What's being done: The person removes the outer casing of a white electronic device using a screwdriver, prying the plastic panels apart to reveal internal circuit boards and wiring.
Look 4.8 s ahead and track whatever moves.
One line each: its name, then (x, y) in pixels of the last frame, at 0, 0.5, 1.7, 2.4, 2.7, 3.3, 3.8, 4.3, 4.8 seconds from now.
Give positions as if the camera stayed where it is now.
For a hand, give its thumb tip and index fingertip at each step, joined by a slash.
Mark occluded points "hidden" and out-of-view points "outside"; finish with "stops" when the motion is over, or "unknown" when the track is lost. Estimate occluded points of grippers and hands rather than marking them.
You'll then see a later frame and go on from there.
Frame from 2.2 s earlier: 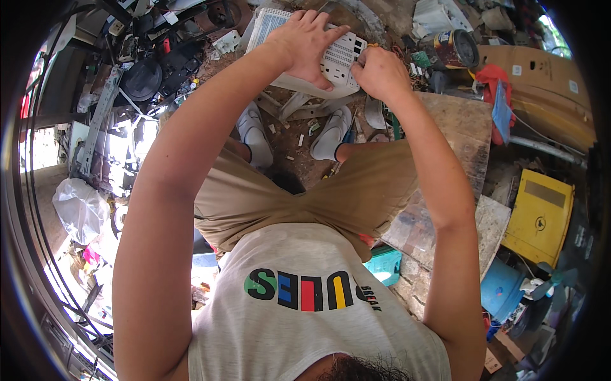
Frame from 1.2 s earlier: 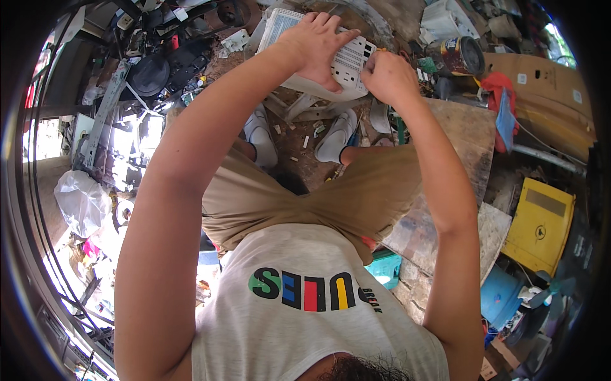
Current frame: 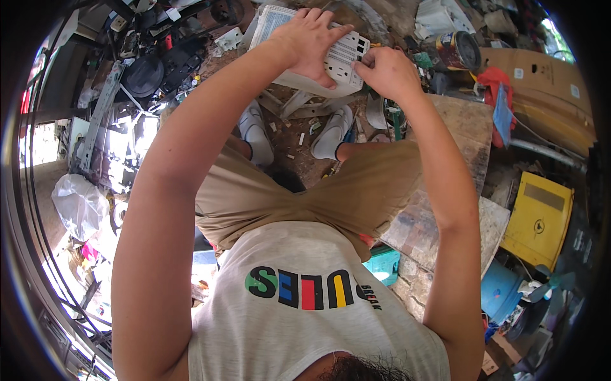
white UPS power unit with outlets: (313, 53) (313, 53) (313, 53) (313, 54) (313, 52) (304, 51) (308, 48) (284, 33) (282, 28)
right hand: (357, 67)/(368, 67) (358, 69)/(367, 67) (376, 49)/(381, 47) (355, 60)/(360, 72) (358, 59)/(352, 70) (359, 57)/(354, 68) (376, 59)/(347, 44) (374, 47)/(334, 41) (355, 52)/(332, 45)

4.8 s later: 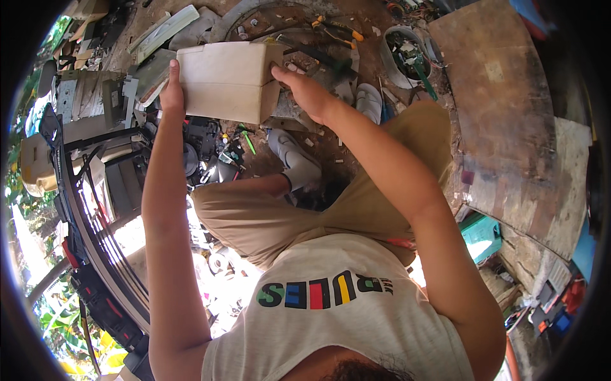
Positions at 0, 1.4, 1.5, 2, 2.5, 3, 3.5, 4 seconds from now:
white UPS power unit with outlets: (226, 81) (239, 48) (234, 64) (233, 68) (234, 65) (234, 67) (233, 77) (224, 90)
long dark metal blade: (313, 53) (339, 26) (317, 33) (263, 95) (254, 104) (246, 109) (310, 30) (307, 17)
left hand: (183, 62)/(181, 70) (244, 84)/(197, 56) (239, 98)/(184, 69) (238, 104)/(174, 77) (242, 103)/(181, 72) (239, 106)/(181, 74) (215, 122)/(177, 75) (196, 138)/(168, 79)
right hand: (272, 67)/(268, 65) (356, 77)/(349, 63) (342, 90)/(334, 72) (297, 115)/(302, 112) (293, 94)/(299, 94) (291, 102)/(291, 95) (278, 59)/(317, 50) (295, 59)/(302, 59)

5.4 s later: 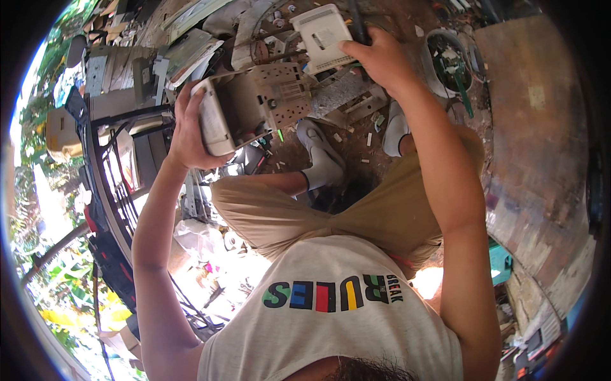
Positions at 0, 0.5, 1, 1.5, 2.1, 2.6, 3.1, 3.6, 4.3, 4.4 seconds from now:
white UPS power unit with outlets: (253, 105) (254, 90) (252, 91) (252, 88) (270, 95) (261, 105) (260, 108) (260, 108) (262, 113) (261, 114)
white plastic cover panel: (323, 38) (377, 0) hidden hidden hidden hidden hidden hidden hidden hidden
long dark metal blade: (357, 21) outside outside (321, 67) (364, 68) (343, 80) stops
left hand: (230, 144)/(203, 84) (270, 110)/(258, 42) (246, 124)/(204, 68) (245, 122)/(202, 59) (231, 131)/(215, 53) (227, 136)/(199, 69) (226, 136)/(204, 76) (225, 137)/(202, 80) (228, 146)/(198, 89) (228, 147)/(199, 92)
right hand: (342, 43)/(347, 43) (390, 10)/(393, 6) (215, 16)/(227, 11) (313, 108)/(315, 100) (338, 95)/(342, 97) (317, 113)/(328, 102) (315, 122)/(326, 105) (315, 124)/(326, 106) stops

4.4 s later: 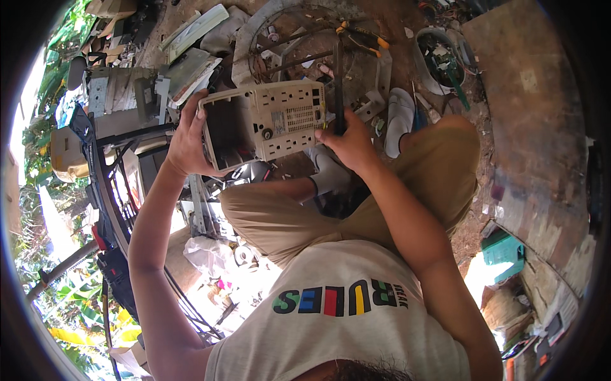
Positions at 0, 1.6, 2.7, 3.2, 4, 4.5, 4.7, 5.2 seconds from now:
white UPS power unit with outlets: (264, 125) (268, 109) (270, 97) (266, 94) (292, 81) (253, 88) (245, 89) (272, 92)
long dark metal blade: (339, 90) (332, 83) (309, 24) (298, 14) (473, 78) (454, 166) (449, 157) (449, 157)
left hand: (233, 159)/(203, 104) (213, 105)/(211, 67) (252, 121)/(233, 97) (252, 115)/(235, 97) (249, 109)/(235, 86) (214, 116)/(212, 106) (209, 116)/(205, 107) (226, 120)/(216, 108)
right hand: (317, 134)/(326, 117) (308, 125)/(318, 104) (304, 90)/(309, 51) (294, 86)/(299, 43) (471, 112)/(479, 97) (447, 184)/(454, 179) (453, 195)/(459, 194) (444, 208)/(450, 208)

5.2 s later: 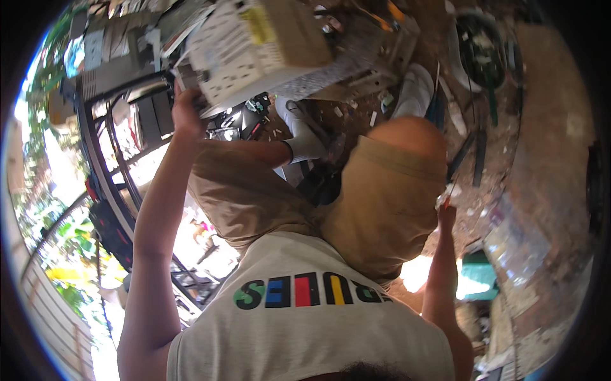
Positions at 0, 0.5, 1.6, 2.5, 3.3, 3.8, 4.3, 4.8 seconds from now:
white UPS power unit with outlets: (253, 52) (253, 49) (258, 50) (246, 58) (246, 65) stops
orange-handled screwdriver: (449, 198) (200, 175) (200, 120) (207, 112) (224, 109) (228, 100) (198, 119) (208, 118)
left hand: (196, 88)/(190, 72) (226, 82)/(208, 50) (237, 68)/(223, 37) (229, 67)/(213, 41) (234, 69)/(217, 40) stops
right hand: (439, 204)/(446, 206) (265, 188)/(229, 138) (208, 118)/(217, 101) (207, 107)/(226, 87) (238, 108)/(240, 89) (234, 97)/(258, 84) (205, 119)/(216, 97) (217, 114)/(210, 95)

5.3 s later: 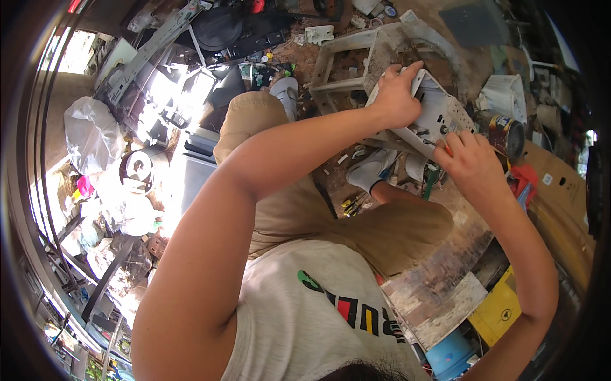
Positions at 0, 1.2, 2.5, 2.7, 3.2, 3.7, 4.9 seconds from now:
white UPS power unit with outlets: (425, 110) (426, 115) (435, 119) (436, 118) (435, 117) (434, 118) (429, 117)
orange-handled screwdriver: (435, 145) (421, 144) (430, 149) (440, 155) (441, 151) (434, 150) (453, 150)
right hand: (447, 162)/(447, 147) (436, 165)/(434, 148) (441, 171)/(442, 153) (439, 167)/(442, 146) (443, 164)/(459, 161) (443, 176)/(443, 163) (458, 152)/(466, 143)

